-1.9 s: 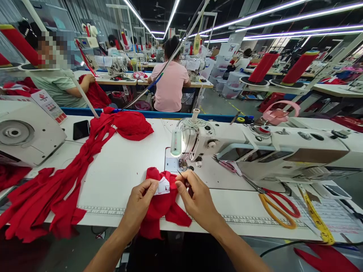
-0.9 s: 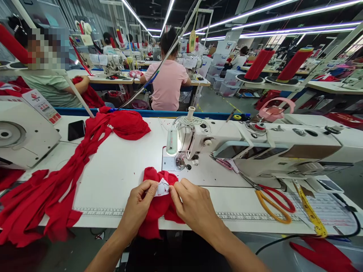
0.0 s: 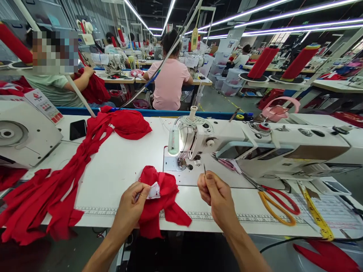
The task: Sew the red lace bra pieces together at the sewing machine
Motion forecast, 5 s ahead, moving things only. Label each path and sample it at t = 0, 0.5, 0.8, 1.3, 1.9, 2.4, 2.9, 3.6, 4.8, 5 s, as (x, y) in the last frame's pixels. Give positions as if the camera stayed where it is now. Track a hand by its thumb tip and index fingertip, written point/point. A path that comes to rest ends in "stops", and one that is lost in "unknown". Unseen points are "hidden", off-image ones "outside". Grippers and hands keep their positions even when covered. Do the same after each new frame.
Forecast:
red lace bra with white center patch: (159, 199) (160, 202) (161, 200) (165, 194) (161, 198) (163, 221) (184, 235) (182, 186) (181, 183) (181, 182)
thin metal awl: (205, 172) (165, 185) (176, 177) hidden hidden hidden hidden hidden hidden hidden
left hand: (154, 185)/(154, 196) (158, 187)/(162, 192) (154, 184)/(158, 190) (165, 189)/(170, 190) (156, 174)/(156, 169) (159, 210)/(162, 182) unknown
right hand: (201, 175)/(199, 190) (166, 188)/(166, 188) (176, 182)/(178, 192) (172, 187)/(172, 192) (186, 205)/(179, 207) (173, 208)/(171, 214) (240, 214)/(239, 213) (201, 205)/(188, 200) (183, 201)/(181, 195) (183, 201)/(181, 195)

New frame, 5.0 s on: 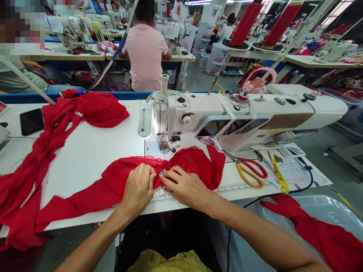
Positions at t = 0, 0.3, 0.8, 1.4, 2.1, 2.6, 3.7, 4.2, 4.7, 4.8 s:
thin metal awl: hidden hidden hidden (172, 192) (168, 183) (169, 182) (167, 182) (166, 182) (167, 182) (170, 178)
left hand: (152, 171)/(153, 178) (151, 173)/(153, 174) (155, 174)/(154, 180) (153, 180)/(158, 177) (157, 185)/(160, 176) (158, 178)/(158, 172) (155, 169)/(155, 175) (155, 169)/(155, 175) (152, 173)/(155, 173) (150, 175)/(155, 173)
right hand: (164, 185)/(163, 180) (165, 186)/(162, 180) (164, 187)/(162, 180) (170, 182)/(163, 179) (168, 178)/(162, 173) (169, 178)/(164, 175) (168, 178)/(162, 173) (168, 179)/(161, 174) (170, 178)/(163, 175) (173, 173)/(163, 172)

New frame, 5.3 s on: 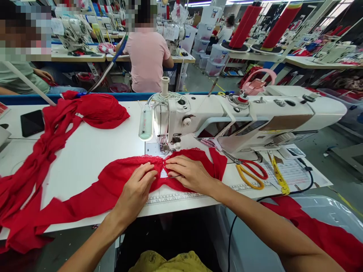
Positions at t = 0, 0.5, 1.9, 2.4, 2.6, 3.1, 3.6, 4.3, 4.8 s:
thin metal awl: (172, 178) (167, 182) hidden hidden hidden hidden hidden hidden hidden
left hand: (155, 178)/(160, 173) (152, 177)/(159, 174) (160, 177)/(160, 162) (158, 180)/(162, 171) (158, 180)/(162, 171) (156, 180)/(159, 178) (154, 179)/(162, 175) stops
right hand: (170, 172)/(165, 169) (168, 177)/(161, 174) (169, 186)/(162, 165) stops

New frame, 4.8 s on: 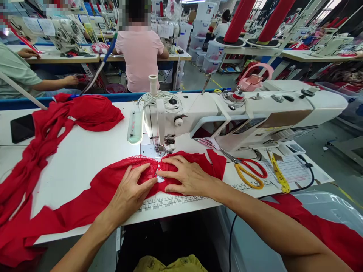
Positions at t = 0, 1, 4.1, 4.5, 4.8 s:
red lace bra with white center patch: (158, 171) (158, 170) (158, 155) (157, 159) (153, 156)
left hand: (149, 183)/(157, 179) (151, 185)/(157, 179) (153, 162)/(157, 154) (146, 169)/(155, 160) (137, 161)/(147, 157)

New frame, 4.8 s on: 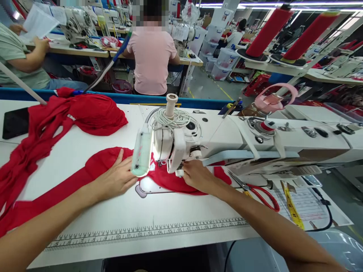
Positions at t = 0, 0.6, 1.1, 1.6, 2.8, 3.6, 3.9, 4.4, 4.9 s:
red lace bra with white center patch: (155, 171) (135, 164) (138, 166) (90, 179) (166, 251) (158, 196) (157, 194) stops
thin metal awl: hidden hidden (182, 199) (153, 217) hidden (173, 217) (170, 206) (166, 196) (163, 187)
left hand: (137, 176)/(149, 172) (125, 158)/(134, 157) (134, 165)/(138, 155) (86, 196)/(94, 179) unknown
right hand: (181, 170)/(175, 172) (168, 175)/(162, 172) (179, 189)/(171, 182) (151, 198)/(136, 199) (224, 243)/(223, 243) (168, 204)/(162, 200) (175, 189)/(161, 189) (172, 186)/(160, 192) (163, 185)/(163, 184)

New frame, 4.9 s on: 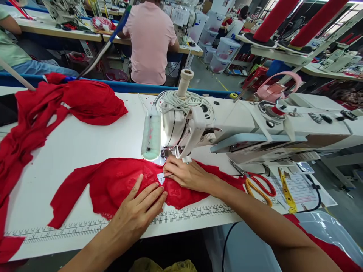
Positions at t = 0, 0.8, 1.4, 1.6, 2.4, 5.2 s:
red lace bra with white center patch: (161, 181) (161, 181) (161, 181) (162, 182) (163, 181) (163, 166)
thin metal awl: (167, 176) (172, 184) (176, 191) (174, 193) (174, 190) hidden
left hand: (161, 204)/(169, 194) (159, 203)/(168, 195) (162, 204)/(168, 191) (167, 201)/(166, 184) (166, 195)/(166, 185) (161, 181)/(160, 170)
right hand: (167, 174)/(167, 173) (170, 177)/(164, 173) (180, 177)/(168, 181) (181, 178)/(169, 181) (181, 182)/(168, 179) unknown

